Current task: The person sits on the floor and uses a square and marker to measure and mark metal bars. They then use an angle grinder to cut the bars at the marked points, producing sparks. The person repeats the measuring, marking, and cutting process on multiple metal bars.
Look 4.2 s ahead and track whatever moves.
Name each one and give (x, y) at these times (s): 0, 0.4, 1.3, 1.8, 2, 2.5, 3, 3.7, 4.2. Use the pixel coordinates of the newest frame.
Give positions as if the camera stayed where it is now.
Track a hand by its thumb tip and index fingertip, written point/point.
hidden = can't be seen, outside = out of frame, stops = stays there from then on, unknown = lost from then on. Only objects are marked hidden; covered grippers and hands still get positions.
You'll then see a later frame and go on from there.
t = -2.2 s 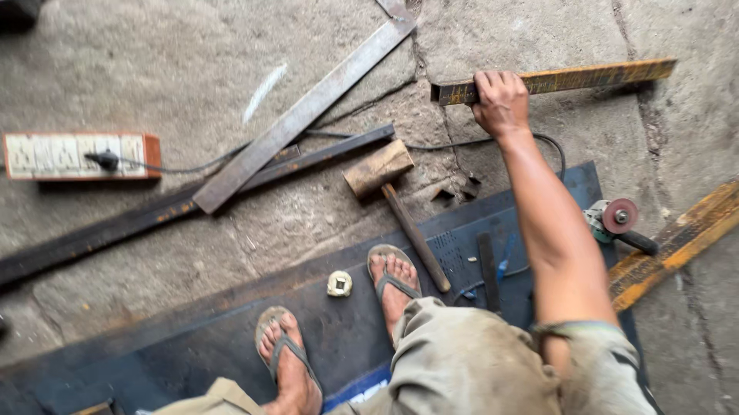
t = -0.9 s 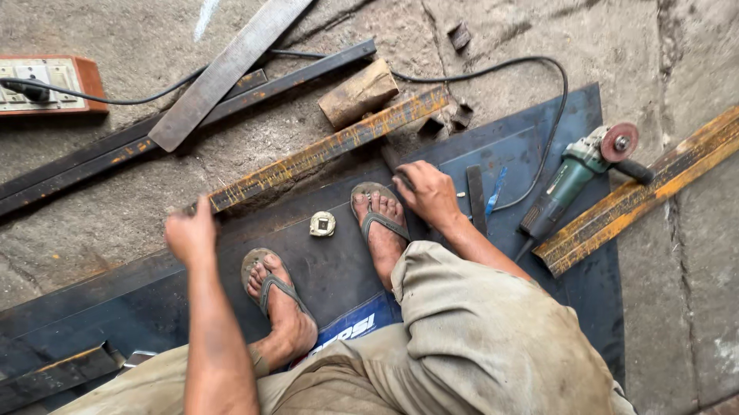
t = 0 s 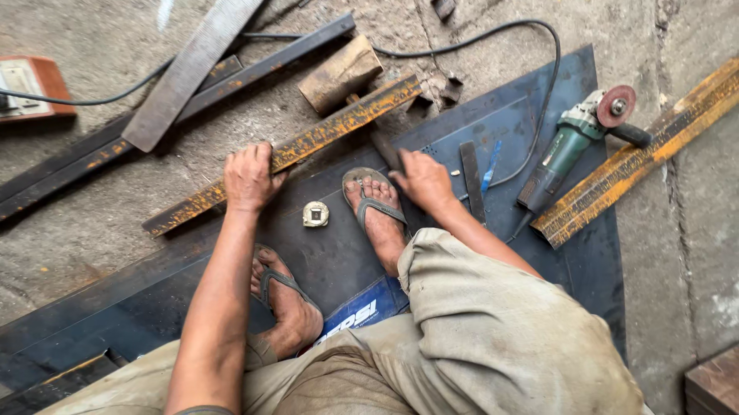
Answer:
long flat steel bevel ruler: (194, 60) (194, 60) (191, 28) (251, 52) (331, 66) (335, 66) (331, 69) (324, 73) (315, 80)
small white chalk piece: (455, 173) (455, 173) (446, 163) (469, 92) (457, 43) (439, 31) (438, 33) (454, 37) (369, 86)
left hand: (286, 175)/(267, 146) (285, 175)/(268, 148) (210, 57)/(166, 30) (259, 103)/(217, 76) (299, 128)/(268, 100) (302, 126)/(276, 102) (301, 129)/(274, 105) stops
right hand: (395, 172)/(407, 158) (475, 182)/(477, 172) (445, 162)/(445, 152) (467, 93)/(465, 91) (455, 52)/(455, 45) (441, 37)/(441, 30) (438, 39)/(437, 33) (452, 45)/(453, 36) (373, 88)/(374, 83)

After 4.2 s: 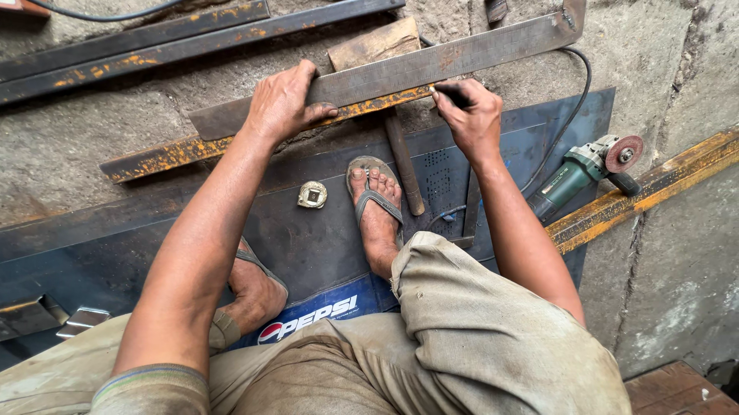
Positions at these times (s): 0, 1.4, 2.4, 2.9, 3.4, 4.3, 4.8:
long flat steel bevel ruler: (390, 75) (385, 74) outside outside stops
small dark try square: (472, 202) (472, 202) (472, 202) (472, 202) (472, 202) (472, 202) (536, 165)
small white chalk piece: (433, 89) hidden (464, 172) (457, 201) hidden hidden hidden
left hand: (335, 115)/(309, 78) (338, 112)/(312, 76) outside (290, 73)/(290, 47) unknown
right hand: (437, 93)/(439, 87) (432, 109)/(433, 102) (467, 174)/(468, 170) (463, 203)/(464, 192) (488, 243)/(493, 244) (541, 224)/(558, 224) (517, 202)/(526, 197)

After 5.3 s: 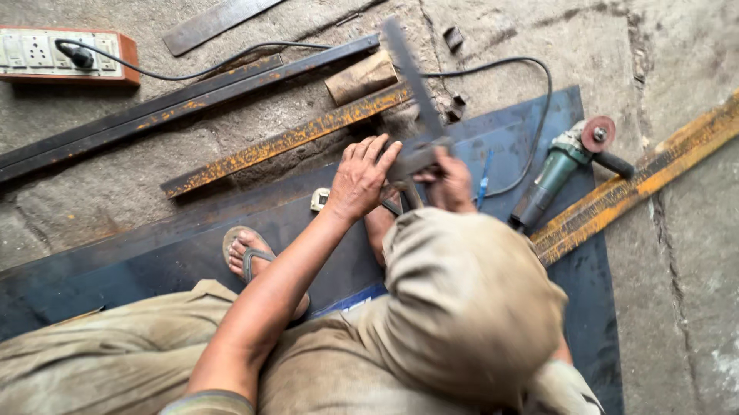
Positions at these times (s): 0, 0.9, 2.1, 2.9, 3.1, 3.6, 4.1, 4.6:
small dark try square: (416, 90) (372, 85) (372, 93) (370, 94) stops
small white chalk piece: hidden hidden hidden hidden hidden (426, 145) (428, 133) (406, 115)
left hand: (392, 180)/(393, 143) (366, 141)/(383, 122) (369, 143)/(385, 127) (369, 144)/(384, 127) stops
right hand: (444, 146)/(433, 152) (393, 130)/(388, 140) (394, 134)/(389, 142) (393, 134)/(389, 143) (394, 134)/(390, 144) (429, 142)/(424, 135) (433, 134)/(431, 129) (410, 117)/(410, 111)

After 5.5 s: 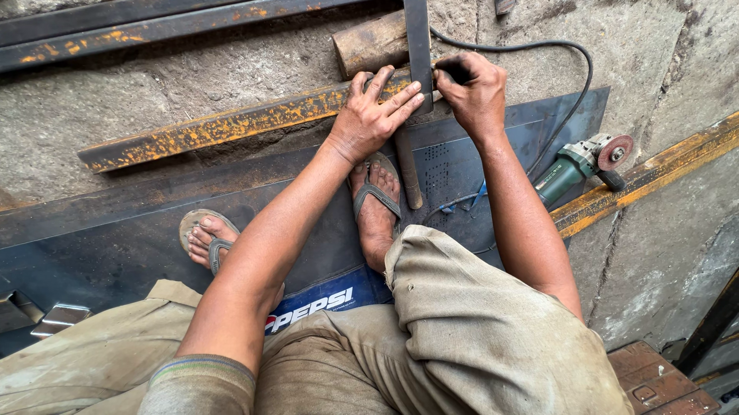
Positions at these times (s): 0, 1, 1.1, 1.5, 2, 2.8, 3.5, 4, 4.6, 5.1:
rusty yellow square metal tube: (266, 118) (266, 118) (266, 118) (266, 118) (266, 118) (266, 118) (313, 118) (332, 131) (367, 128) (367, 128)
small dark try square: (418, 44) (419, 43) (418, 42) (421, 45) (417, 40) (416, 31) (517, 87) (461, 57) (457, 49) (455, 52)
small white chalk piece: (435, 71) (437, 71) (437, 71) (436, 70) (436, 70) (425, 103) (490, 150) (453, 132) (441, 118) (438, 116)
left hand: (399, 114)/(420, 96) (399, 115)/(419, 96) (399, 114)/(420, 95) (399, 112)/(421, 94) (399, 113)/(419, 94) (393, 129)/(418, 101) (313, 154)/(289, 127) (338, 169)/(305, 150) (468, 44)/(455, 23) (466, 44)/(458, 30)
right hand: (437, 71)/(441, 66) (440, 69)/(443, 63) (440, 69)/(444, 63) (441, 105)/(443, 96) (439, 69)/(442, 60) (429, 110)/(434, 100) (487, 152)/(494, 149) (451, 141)/(459, 134) (440, 123)/(445, 118) (438, 123)/(442, 116)

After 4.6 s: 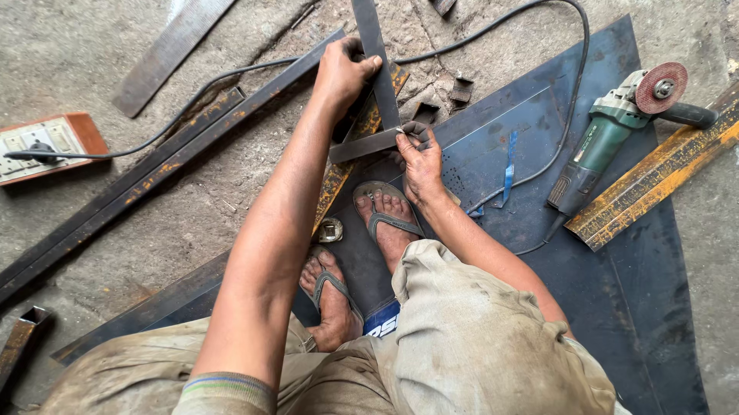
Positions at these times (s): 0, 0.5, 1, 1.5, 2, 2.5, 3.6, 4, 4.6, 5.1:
small dark try square: (378, 67) (376, 71) (377, 74) (376, 73) (375, 78) stops
small white chalk piece: (400, 131) (394, 131) (393, 131) (393, 130) (398, 72) (381, 64) (386, 77) (379, 64) (396, 117) (381, 65)
right hand: (399, 137)/(405, 129) (396, 138)/(401, 129) (394, 138)/(399, 129) (396, 137)/(401, 128) (406, 78)/(408, 74) (387, 65)/(388, 60) (390, 77)/(392, 72) (382, 65)/(386, 63) (397, 114)/(399, 110) (387, 65)/(389, 63)

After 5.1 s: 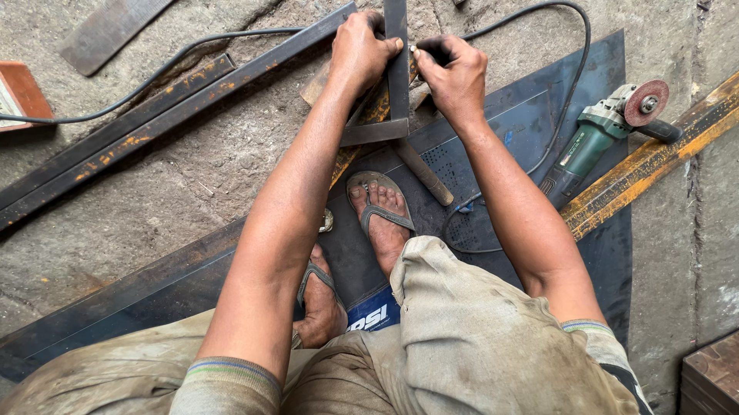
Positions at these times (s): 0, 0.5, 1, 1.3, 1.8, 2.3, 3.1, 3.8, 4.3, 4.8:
small white chalk piece: (413, 48) (414, 86) (413, 111) (413, 117) (415, 114) (415, 112) (422, 44) (415, 42) (411, 39) (412, 49)
right hand: (420, 50)/(421, 48) (413, 86)/(416, 83) (416, 115)/(418, 109) (413, 119)/(416, 113) (417, 118)/(418, 111) (417, 116)/(417, 109) (430, 48)/(431, 43) (417, 44)/(422, 41) (417, 43)/(420, 40) (414, 48)/(417, 45)

